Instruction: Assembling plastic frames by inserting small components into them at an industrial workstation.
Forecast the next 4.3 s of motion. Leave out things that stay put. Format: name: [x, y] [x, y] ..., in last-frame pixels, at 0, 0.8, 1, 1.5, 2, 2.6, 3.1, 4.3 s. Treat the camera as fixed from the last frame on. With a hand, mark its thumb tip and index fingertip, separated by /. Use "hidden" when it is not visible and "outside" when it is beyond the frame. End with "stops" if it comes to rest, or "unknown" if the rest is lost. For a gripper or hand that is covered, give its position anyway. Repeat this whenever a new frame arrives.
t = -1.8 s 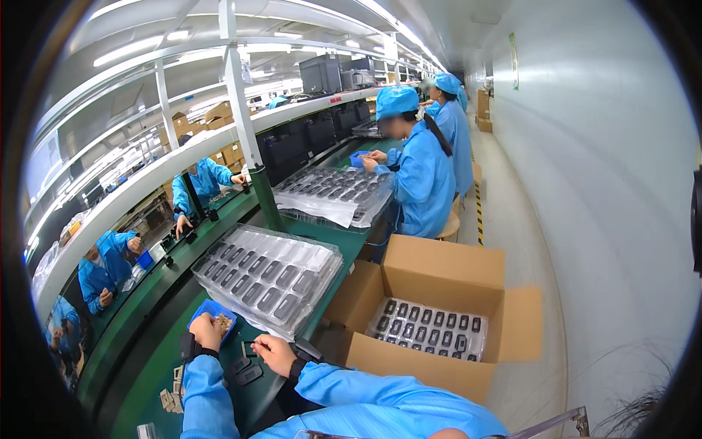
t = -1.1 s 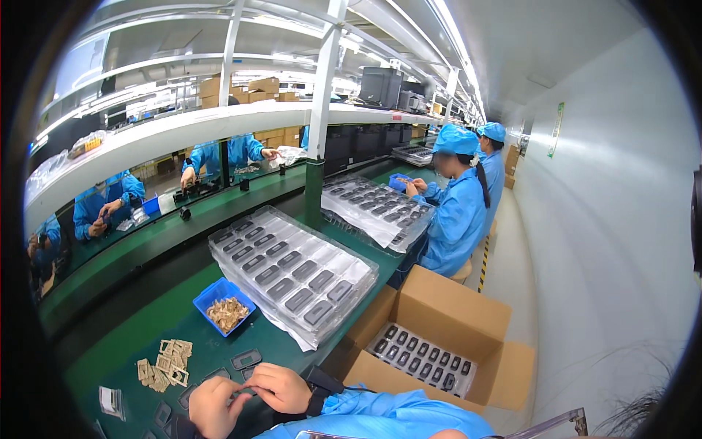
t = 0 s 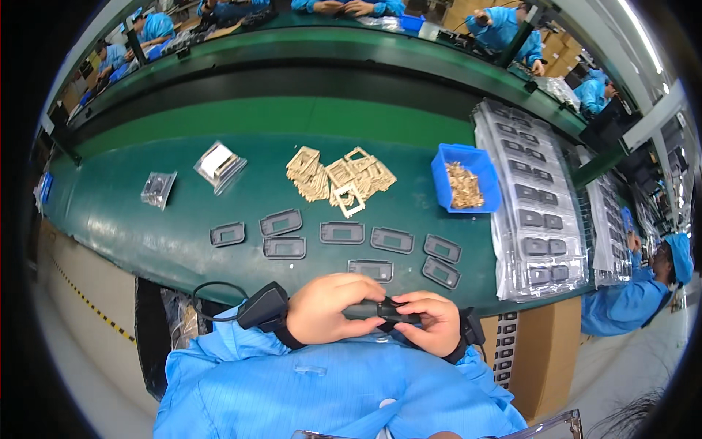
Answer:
dark gray plastic shell: [441, 272] [441, 272] [441, 272] [441, 272] [414, 285] [409, 283] [412, 287] [418, 281]
dark gray plastic shell: [392, 239] [392, 239] [386, 237] [387, 209] stops
thin black adhesive gasket: [387, 312] [458, 280] [459, 248] [464, 246] [428, 284] [412, 283] [413, 287] [419, 280]
left hand: [377, 324]/[381, 297] [348, 305]/[366, 275] [381, 297]/[402, 254] [410, 292]/[429, 271] [390, 306]/[401, 271] [386, 302]/[404, 279] [393, 298]/[404, 282] [396, 294]/[401, 286]
right hand: [396, 327]/[397, 310] [454, 293]/[467, 274] [455, 265]/[468, 248] [457, 260]/[471, 245] [431, 297]/[436, 273] [417, 299]/[418, 278] [422, 299]/[424, 280] [423, 291]/[425, 271]

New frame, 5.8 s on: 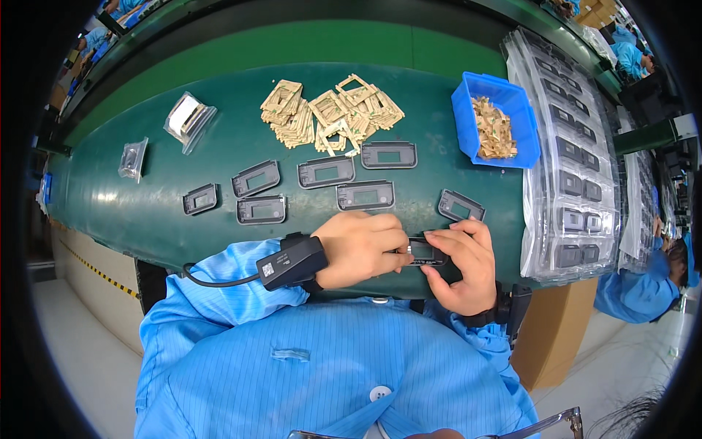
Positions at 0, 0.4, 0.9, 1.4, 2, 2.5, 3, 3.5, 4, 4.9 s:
dark gray plastic shell: [422, 251] [429, 252] [407, 247] [412, 256] [410, 258] [409, 257] [409, 252] [406, 250] [410, 253] [455, 228]
thin black adhesive gasket: [423, 251] [430, 252] [407, 247] [412, 256] [411, 256] [410, 256] [410, 253] [407, 252] [409, 255] hidden
left hand: [386, 269]/[409, 260] [385, 269]/[408, 260] [385, 280]/[393, 265] [404, 271]/[412, 249] [408, 238]/[411, 227] [408, 242]/[413, 231] [377, 279]/[392, 268] [368, 276]/[390, 270] [373, 281]/[391, 271] [420, 167]/[425, 149]
right hand: [430, 268]/[431, 239] [430, 268]/[432, 238] [419, 257]/[425, 233] [445, 260]/[450, 249] [423, 248]/[433, 234] [432, 240]/[435, 232] [424, 268]/[419, 262] [414, 279]/[404, 272] [420, 278]/[409, 271] [453, 183]/[459, 157]

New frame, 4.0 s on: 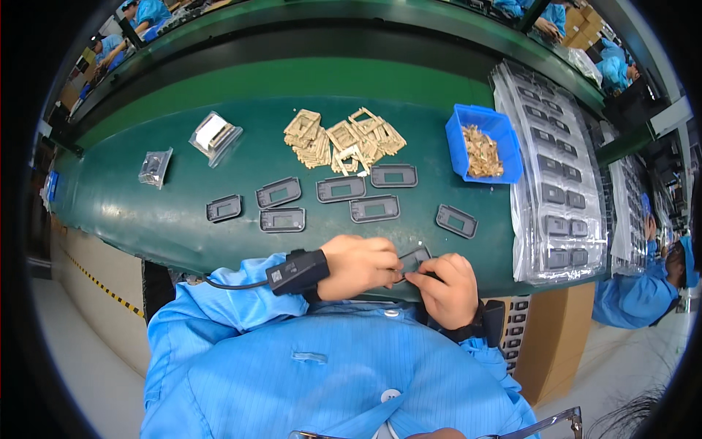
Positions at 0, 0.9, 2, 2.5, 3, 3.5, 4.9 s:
dark gray plastic shell: [412, 262] [454, 238] stops
tan-backed adhesive gasket: hidden [438, 195] [492, 171] [495, 175] [490, 178] [493, 178] [423, 284]
left hand: [380, 287]/[396, 278] [421, 182]/[425, 167] [477, 144]/[481, 135] [472, 186]/[479, 175] [480, 171]/[477, 165] [489, 181]/[500, 170] [403, 293]/[418, 288]
right hand: [422, 285]/[412, 277] [448, 196]/[452, 175] [505, 178]/[497, 170] [507, 179]/[500, 171] [491, 184]/[495, 171] [493, 185]/[494, 175] [423, 300]/[435, 277]

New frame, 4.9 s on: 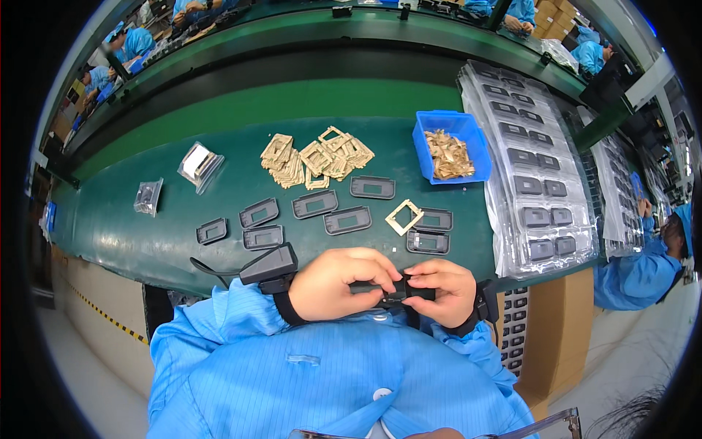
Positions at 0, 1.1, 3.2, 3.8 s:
dark gray plastic shell: [315, 204] [337, 220] [354, 270] [356, 278]
tan-backed adhesive gasket: [398, 289] [381, 260] [360, 273] [361, 279]
left hand: [378, 298]/[392, 292] [334, 239]/[342, 222] [336, 295]/[349, 274] [355, 278]/[353, 259]
right hand: [403, 304]/[410, 281] [394, 275]/[400, 252] [377, 285]/[372, 257] [381, 275]/[383, 259]

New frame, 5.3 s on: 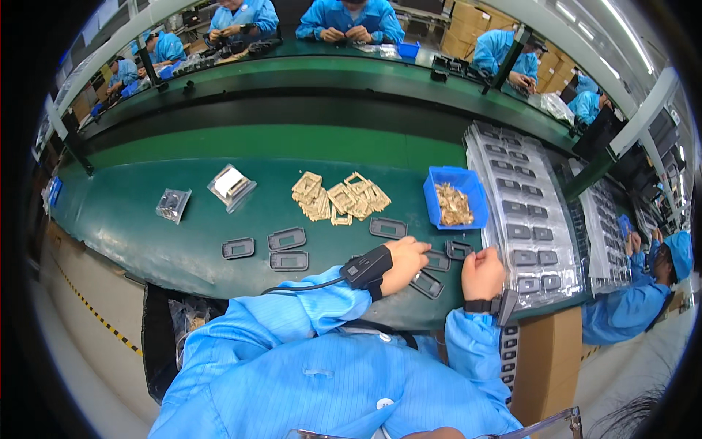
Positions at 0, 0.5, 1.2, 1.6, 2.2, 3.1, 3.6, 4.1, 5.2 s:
dark gray plastic shell: [426, 284] [429, 269] stops
dark gray plastic shell: [435, 261] [417, 244] [383, 296] stops
tan-backed adhesive gasket: hidden hidden [348, 270] [390, 246] [448, 213] [454, 206] [454, 201] [458, 198] [422, 239]
left hand: [411, 270]/[423, 262] [401, 259]/[411, 248] [352, 252]/[359, 241] [391, 227]/[401, 207] [446, 206]/[445, 200] [449, 194]/[448, 191] [443, 205]/[446, 199] [449, 205]/[449, 199] [410, 236]/[408, 229]
right hand: [474, 254]/[479, 258] [434, 283]/[429, 272] [391, 291]/[397, 280] [401, 245]/[396, 239] [450, 201]/[446, 202] [467, 205]/[464, 206] [460, 206]/[461, 204] [456, 206]/[453, 199] [414, 252]/[432, 225]

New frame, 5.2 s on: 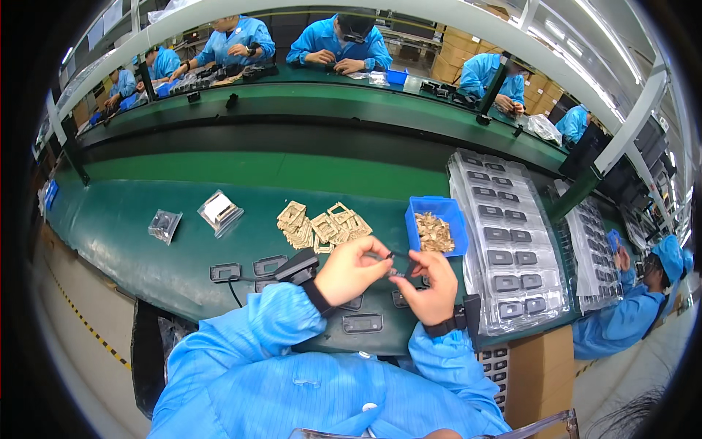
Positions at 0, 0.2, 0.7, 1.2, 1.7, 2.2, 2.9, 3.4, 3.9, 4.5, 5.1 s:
dark gray plastic shell: [362, 323] [362, 323] [363, 325] [363, 324] [365, 324] [367, 331] [368, 331] [413, 267] [398, 269] hidden hidden
tan-backed adhesive gasket: [401, 267] [379, 297] [364, 326] [363, 325] [366, 325] [368, 332] [368, 332] [413, 267] [398, 269] hidden hidden
tan-backed adhesive gasket: hidden hidden hidden hidden hidden hidden hidden hidden hidden [380, 245] [421, 242]
left hand: [389, 264]/[387, 257] [360, 298]/[362, 289] [346, 340]/[350, 318] [348, 339]/[354, 321] [342, 340]/[356, 329] [358, 331]/[360, 313] [368, 317]/[368, 309] [340, 281]/[337, 269] [327, 242]/[325, 238] [363, 259]/[370, 247] [411, 249]/[411, 241]
right hand: [393, 280]/[410, 253] [382, 309]/[390, 287] [373, 336]/[375, 314] [373, 340]/[375, 314] [379, 336]/[381, 311] [381, 329]/[385, 315] [379, 319]/[383, 317] [428, 266]/[432, 272] [413, 263]/[423, 272] [389, 249]/[381, 243] [420, 245]/[414, 237]

